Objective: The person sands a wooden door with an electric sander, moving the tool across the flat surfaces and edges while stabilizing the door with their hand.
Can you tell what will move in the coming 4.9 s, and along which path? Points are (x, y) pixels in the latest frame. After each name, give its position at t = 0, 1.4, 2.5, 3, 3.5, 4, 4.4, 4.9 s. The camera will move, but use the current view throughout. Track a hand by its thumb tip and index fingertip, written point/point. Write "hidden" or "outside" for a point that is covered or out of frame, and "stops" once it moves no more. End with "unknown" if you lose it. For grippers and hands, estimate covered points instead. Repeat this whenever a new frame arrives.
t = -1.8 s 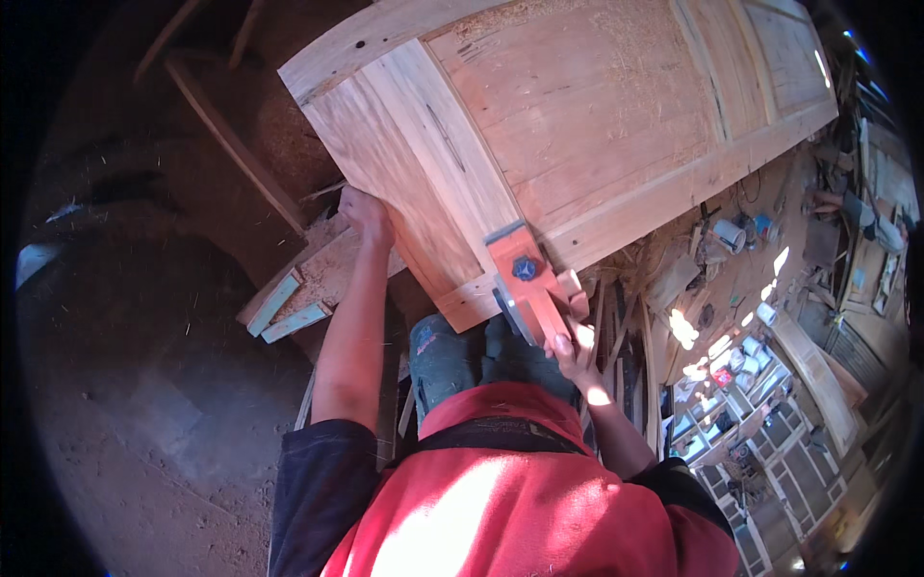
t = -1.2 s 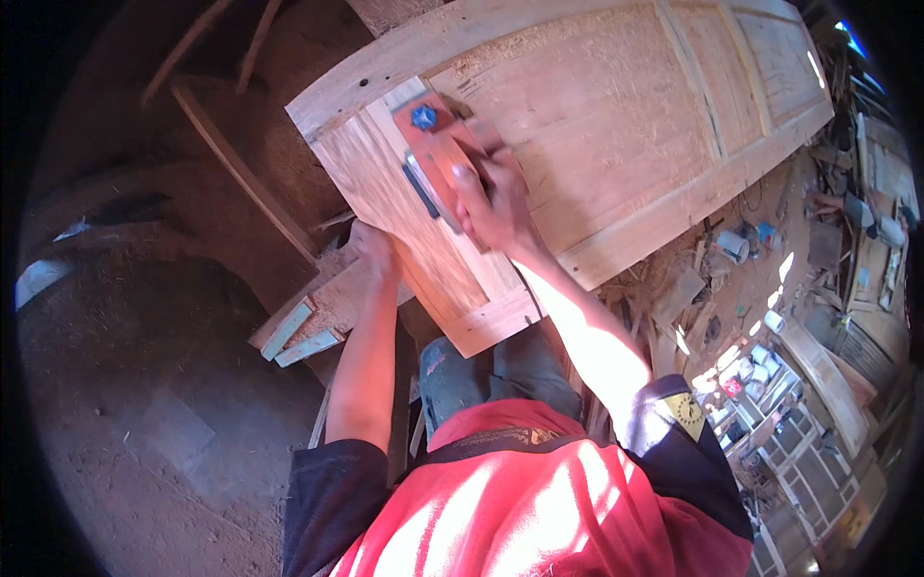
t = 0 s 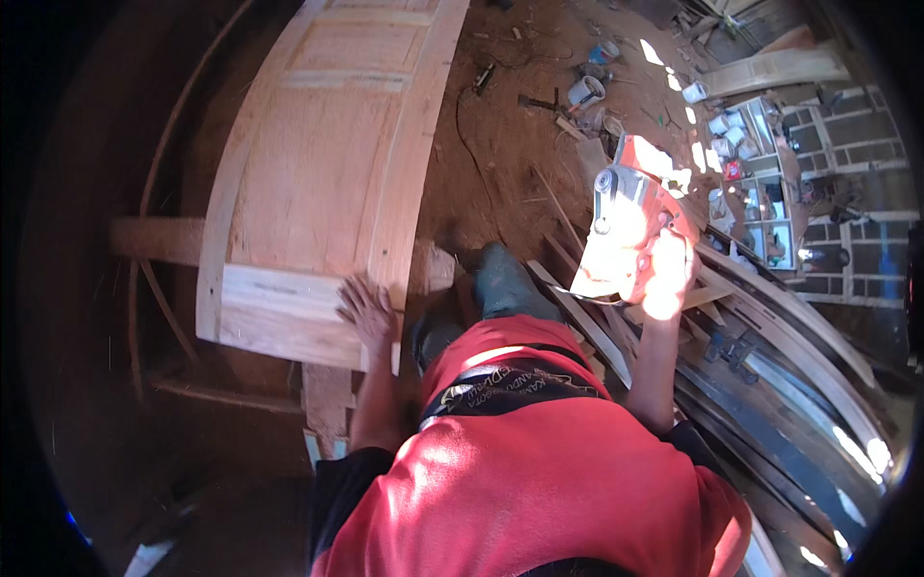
orange electric planer: (632, 224) (671, 81) outside outside outside outside outside outside
left hand: (384, 289)/(353, 277) (440, 33)/(423, 26) outside outside outside outside outside outside
right hand: (674, 232)/(667, 217) (698, 75)/(690, 79) outside outside outside outside outside outside

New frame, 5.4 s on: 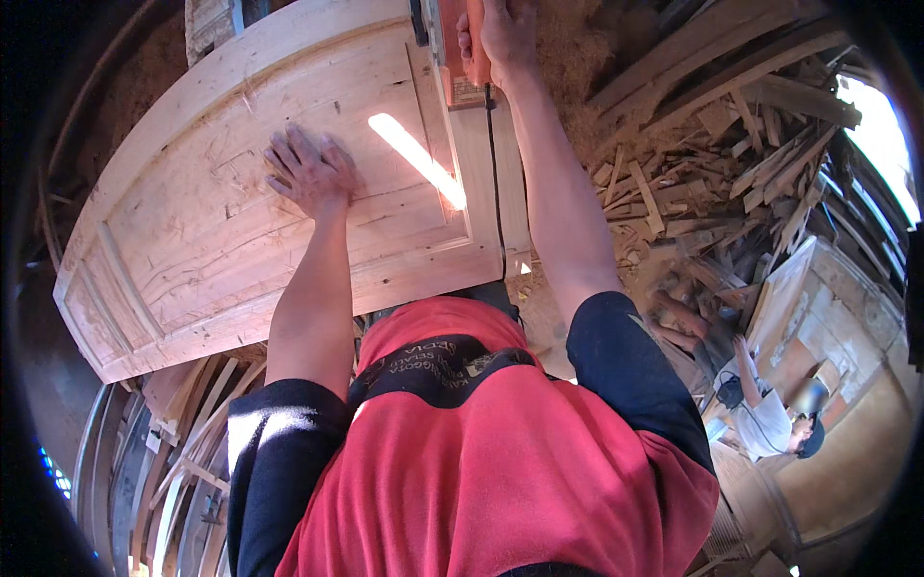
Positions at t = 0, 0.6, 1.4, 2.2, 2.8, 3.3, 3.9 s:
orange electric planer: (462, 36) (501, 153) (497, 183) (493, 193) (530, 281) (530, 222) (526, 196)
right hand: outside/(462, 6) (535, 153)/(511, 148) (520, 189)/(497, 196) (518, 202)/(497, 204) (555, 322)/(534, 313) (562, 236)/(531, 236) (559, 199)/(528, 198)

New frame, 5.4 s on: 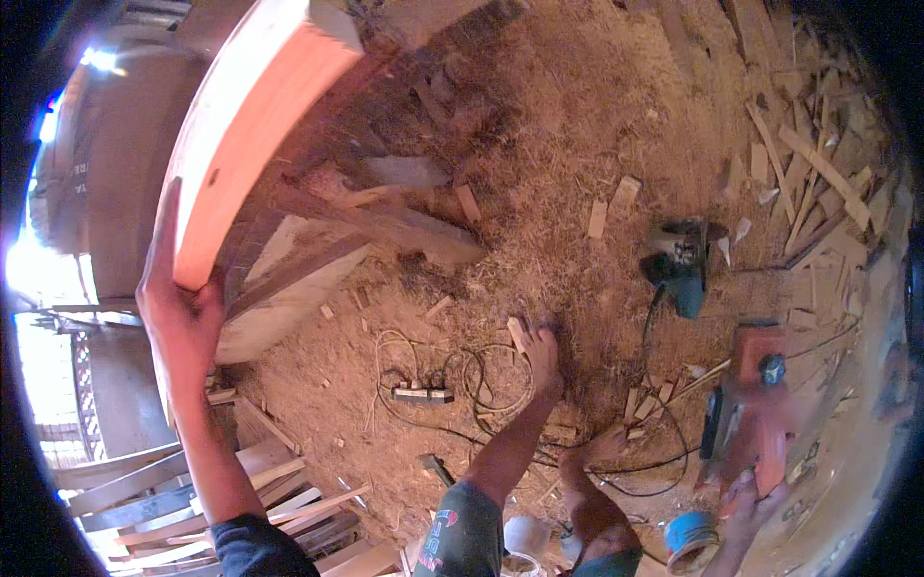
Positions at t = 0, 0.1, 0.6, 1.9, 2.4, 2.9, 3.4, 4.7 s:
orange electric planer: (756, 411) (767, 418) (743, 452) (189, 5) (158, 48) outside outside outside
wooden panel door: (238, 137) (241, 140) (235, 168) (193, 218) stops
left hand: (196, 279)/(177, 197) (203, 279)/(181, 215) (215, 300)/(184, 213) (230, 113)/(215, 117) stops
right hand: (747, 475)/(767, 466) (753, 478)/(770, 470) (740, 503)/(762, 497) unknown

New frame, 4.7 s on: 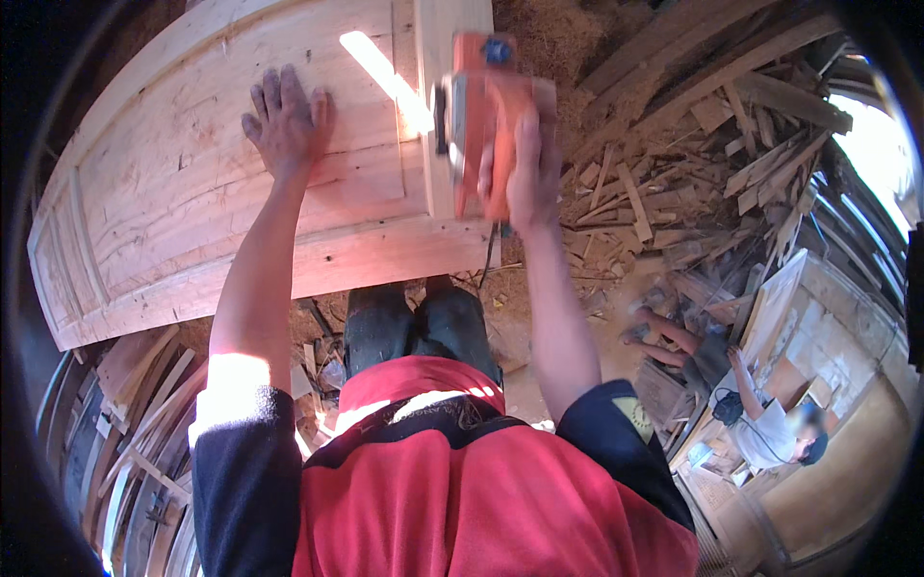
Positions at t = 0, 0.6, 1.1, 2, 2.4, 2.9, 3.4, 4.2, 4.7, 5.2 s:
orange electric planer: (492, 123) (464, 176) (466, 297) (470, 272) (463, 226) (444, 39) outside (498, 123) outside (506, 185)
right hand: (529, 127)/(493, 133) (488, 196)/(460, 208) (486, 349)/(468, 336) (496, 320)/(477, 302) (491, 268)/(468, 260) (475, 14)/(451, 59) outside (526, 142)/(495, 153) outside (532, 216)/(511, 195)

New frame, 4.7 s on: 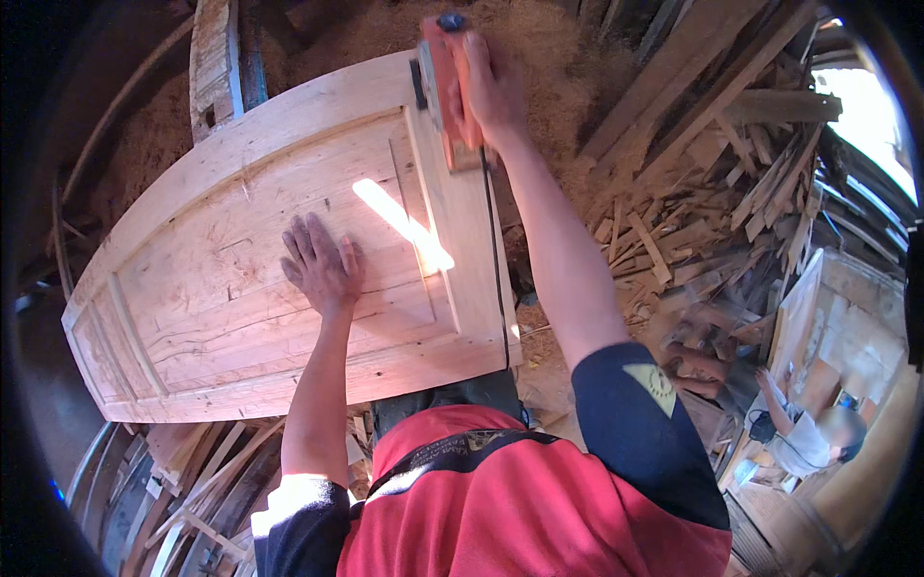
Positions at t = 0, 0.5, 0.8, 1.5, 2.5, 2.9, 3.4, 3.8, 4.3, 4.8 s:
orange electric planer: (453, 87) (518, 314) (519, 358) (481, 151) (502, 350) (493, 316) (445, 152) (441, 72) (573, 413) (597, 481)
right hand: (483, 37)/(469, 64) (540, 339)/(523, 318) (537, 402)/(521, 390) (499, 129)/(481, 155) (525, 382)/(507, 364) (515, 351)/(495, 339) (460, 124)/(447, 168) (452, 30)/(443, 63) (586, 426)/(584, 422) (617, 494)/(618, 485)

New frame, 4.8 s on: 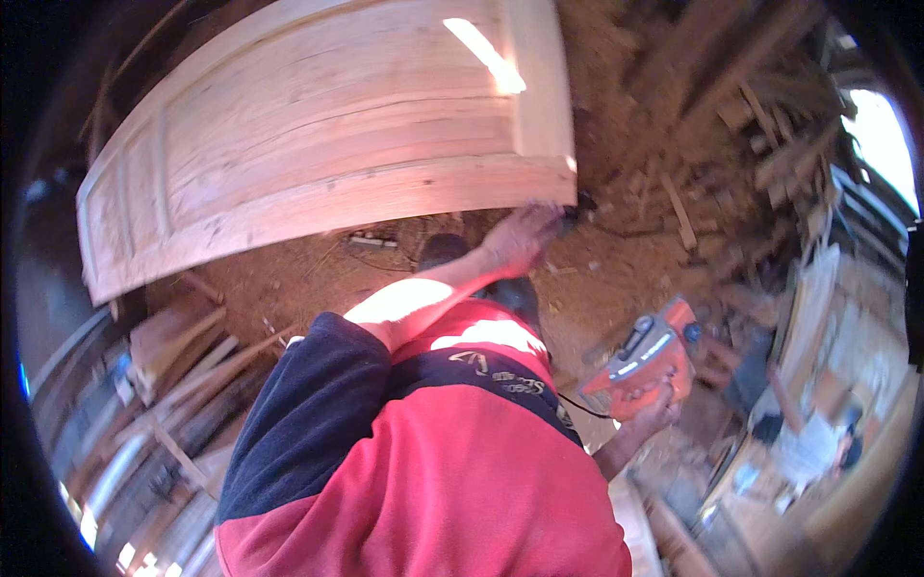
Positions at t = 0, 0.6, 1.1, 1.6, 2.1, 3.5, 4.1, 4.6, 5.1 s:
orange electric planer: (645, 364) (656, 235) (578, 191) (564, 178) (404, 184) (362, 199) (488, 174) (252, 223) (157, 265)
black power cord: (580, 407) (597, 305) (542, 287) (522, 275) (501, 262) hidden (491, 276) (401, 275) (272, 269)
left hand: (541, 257)/(558, 224) (574, 319)/(584, 293) (485, 321)/(476, 317) (517, 303)/(508, 298) (460, 331)/(453, 326) (405, 330)/(424, 328) (440, 303)/(455, 306) (382, 339)/(406, 335) (311, 337)/(329, 320)
right hand: (670, 377)/(667, 371) (719, 304)/(711, 244) (587, 187)/(592, 199) (592, 178)/(599, 183) (414, 187)/(432, 179) (359, 187)/(385, 181) (519, 175)/(524, 172) (242, 224)/(261, 214) (142, 270)/(149, 258)

